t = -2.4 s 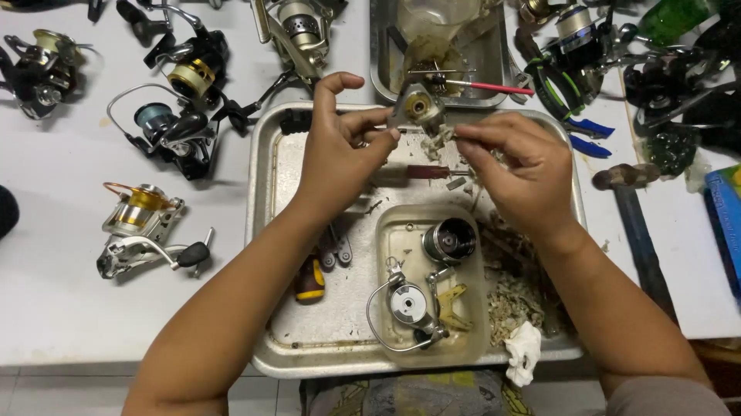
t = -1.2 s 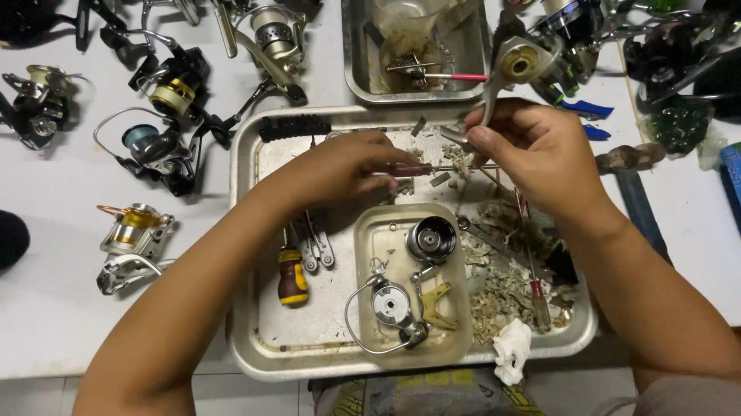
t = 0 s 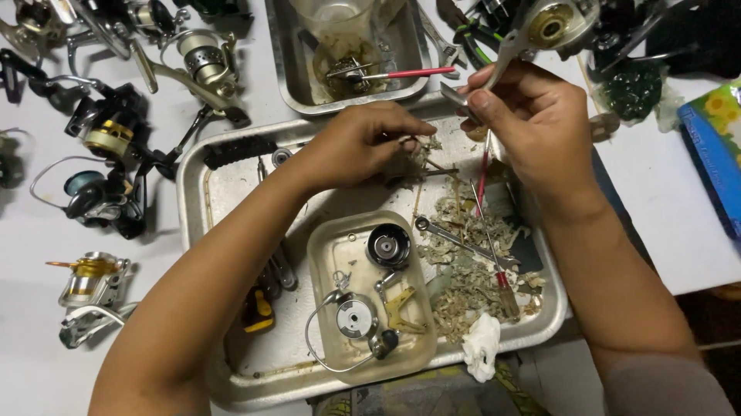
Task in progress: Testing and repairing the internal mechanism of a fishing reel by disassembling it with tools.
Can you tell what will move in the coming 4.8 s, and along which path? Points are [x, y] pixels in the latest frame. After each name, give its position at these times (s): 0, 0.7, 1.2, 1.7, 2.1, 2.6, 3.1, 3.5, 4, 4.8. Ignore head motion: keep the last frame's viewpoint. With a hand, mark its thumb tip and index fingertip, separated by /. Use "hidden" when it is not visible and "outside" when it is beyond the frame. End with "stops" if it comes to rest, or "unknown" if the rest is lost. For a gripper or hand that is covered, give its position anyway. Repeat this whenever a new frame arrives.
silver fishing reel body: [553, 25] [483, 48] [428, 65] [392, 71] [384, 85] [362, 95] [350, 112] [358, 102] [357, 107] [351, 114]
twisted dirty tissue scrap: [415, 147] [357, 158] [322, 142] [279, 143] [310, 156] [313, 143] [328, 140] [344, 140] stops
left hand: [412, 145]/[434, 132] [347, 161]/[352, 152] [316, 143]/[328, 123] [273, 130]/[293, 132] [319, 161]/[313, 142] [323, 150]/[317, 141] [333, 156]/[335, 137] [353, 159]/[351, 141] [356, 152]/[343, 144] [355, 145]/[368, 146]
right hand: [469, 96]/[470, 84] [434, 127]/[428, 111] [404, 142]/[395, 130] [380, 155]/[369, 140] [373, 162]/[362, 148] [361, 170]/[351, 156] [348, 186]/[334, 167] [355, 180]/[340, 154] [353, 170]/[353, 170] [357, 162]/[366, 170]

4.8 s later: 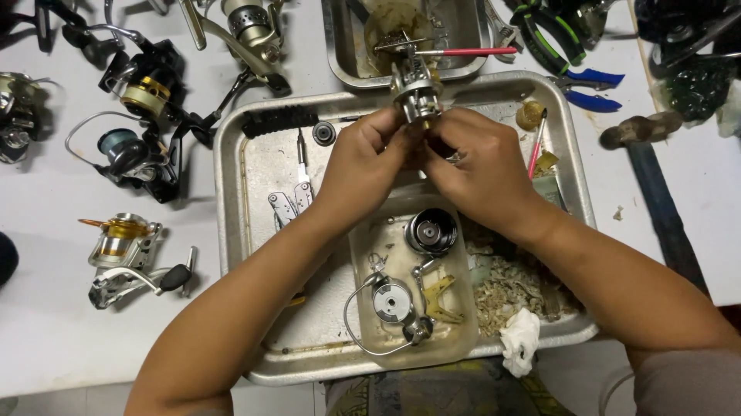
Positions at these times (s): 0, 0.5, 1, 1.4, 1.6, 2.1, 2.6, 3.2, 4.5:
silver fishing reel body: [416, 88] [430, 73] [413, 79] [357, 62] [349, 54] [373, 49] [363, 55] [393, 77] [519, 96]
twisted dirty tissue scrap: [413, 117] [412, 116] [404, 106] [396, 97] [394, 95] [414, 108] [429, 110] [422, 114] [453, 159]
left hand: [419, 121]/[431, 124] [422, 124]/[403, 103] [420, 123]/[423, 123] [395, 95]/[395, 120] [392, 93]/[394, 123] [427, 114]/[425, 134] [423, 112]/[444, 129] [419, 127]/[417, 120] [449, 170]/[443, 165]
right hand: [413, 141]/[423, 149] [409, 139]/[409, 146] [419, 143]/[422, 140] [391, 175]/[405, 99] [398, 156]/[400, 110] [415, 142]/[419, 116] [429, 144]/[412, 140] [444, 125]/[445, 88] [465, 127]/[440, 126]

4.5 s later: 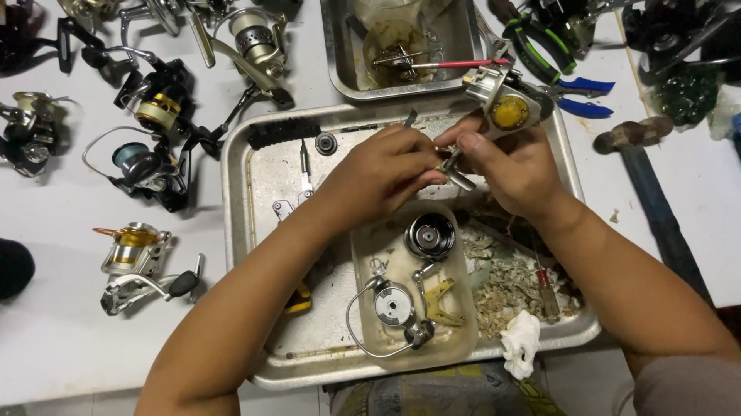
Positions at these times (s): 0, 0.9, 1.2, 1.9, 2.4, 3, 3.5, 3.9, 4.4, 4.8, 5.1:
silver fishing reel body: [505, 104] [512, 93] [483, 101] [427, 136] [415, 135] [363, 85] [400, 116] [402, 127] stops
twisted dirty tissue scrap: [446, 165] [435, 167] hidden hidden hidden [352, 180] stops
left hand: [443, 176]/[437, 171] [422, 169]/[407, 162] [408, 189]/[412, 156] [429, 193]/[406, 77] [412, 171]/[412, 92] [369, 116]/[341, 44] [382, 136]/[376, 72] [373, 137]/[386, 94] [393, 153]/[383, 93] [398, 157]/[385, 97] [399, 158]/[388, 97]
right hand: [456, 135]/[433, 135] [476, 134]/[454, 149] [447, 129]/[442, 141] [410, 178]/[412, 162] [419, 175]/[441, 182] [442, 133]/[433, 117] [470, 115]/[469, 76] [460, 117]/[461, 87] [427, 142]/[434, 130] [433, 134]/[419, 126] [433, 140]/[425, 142]

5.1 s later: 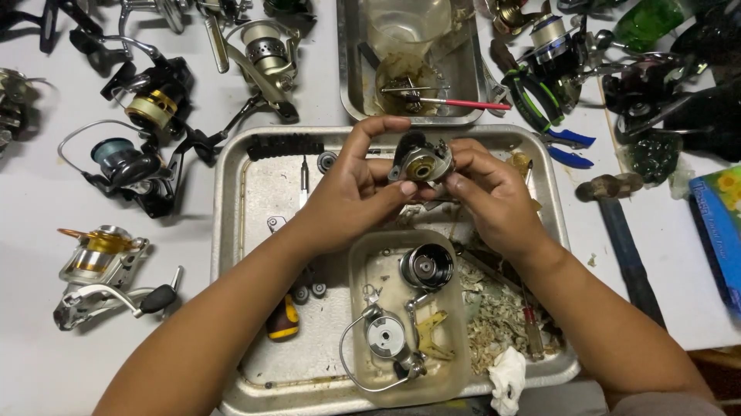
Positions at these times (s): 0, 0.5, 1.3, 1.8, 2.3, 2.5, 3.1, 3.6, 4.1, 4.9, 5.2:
left hand: [417, 192]/[410, 131] [412, 183]/[408, 165] [418, 192]/[413, 167] [417, 189]/[414, 164] [416, 185]/[413, 160] [416, 186]/[413, 161] [416, 187]/[411, 163] [415, 187]/[411, 162] [413, 183]/[408, 162] [415, 188]/[413, 169] [419, 198]/[413, 173]
right hand: [448, 178]/[438, 178] [455, 173]/[451, 177] [461, 179]/[461, 181] [466, 173]/[454, 183] [461, 180]/[455, 171] [457, 179]/[451, 179] [455, 179]/[457, 174] [458, 174]/[457, 178] [459, 171]/[456, 176] [455, 182]/[464, 179] [463, 179]/[469, 177]

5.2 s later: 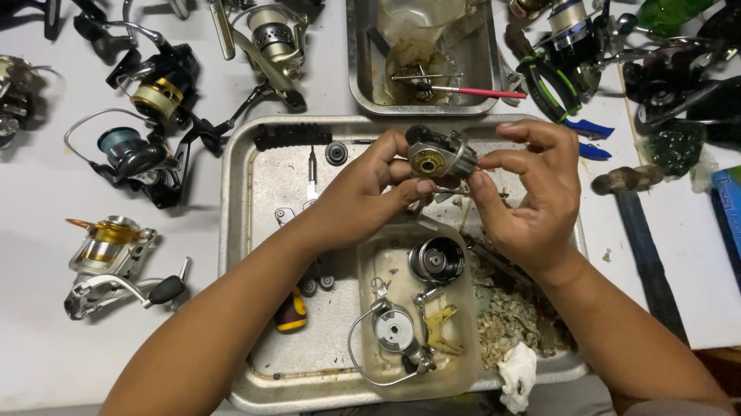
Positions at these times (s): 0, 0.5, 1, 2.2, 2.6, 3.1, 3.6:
silver fishing reel body: [438, 156] [440, 154] [442, 157] [442, 171] [438, 166] [441, 156] [425, 138]
left hand: [429, 189]/[424, 164] [431, 184]/[426, 164] [430, 188]/[424, 165] [427, 189]/[423, 169] [426, 186]/[421, 164] [424, 181]/[421, 162] [412, 163]/[410, 149]
right hand: [476, 169]/[481, 168] [471, 167]/[481, 164] [474, 170]/[478, 173] [445, 148]/[461, 147] [438, 141]/[453, 137] [505, 84]/[520, 94] [468, 166]/[480, 154]

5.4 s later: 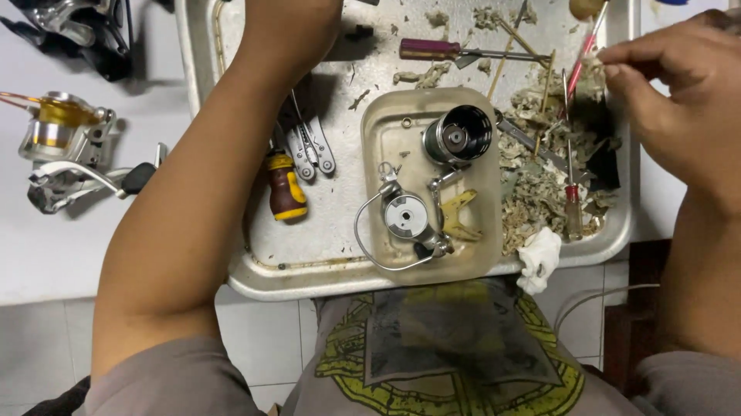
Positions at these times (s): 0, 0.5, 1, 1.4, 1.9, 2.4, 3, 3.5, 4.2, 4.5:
silver fishing reel body: hidden hidden outside outside outside outside outside outside outside [403, 0]
small dirty tissue wad: [593, 69] [592, 127] [607, 122] [621, 128] [548, 65] hidden hidden hidden hidden hidden
right hand: [601, 63]/[603, 56] [615, 124]/[608, 109] [628, 120]/[623, 93] [640, 114]/[635, 140] [573, 82]/[552, 57] outside outside [411, 34]/outside [427, 23]/outside [430, 21]/outside

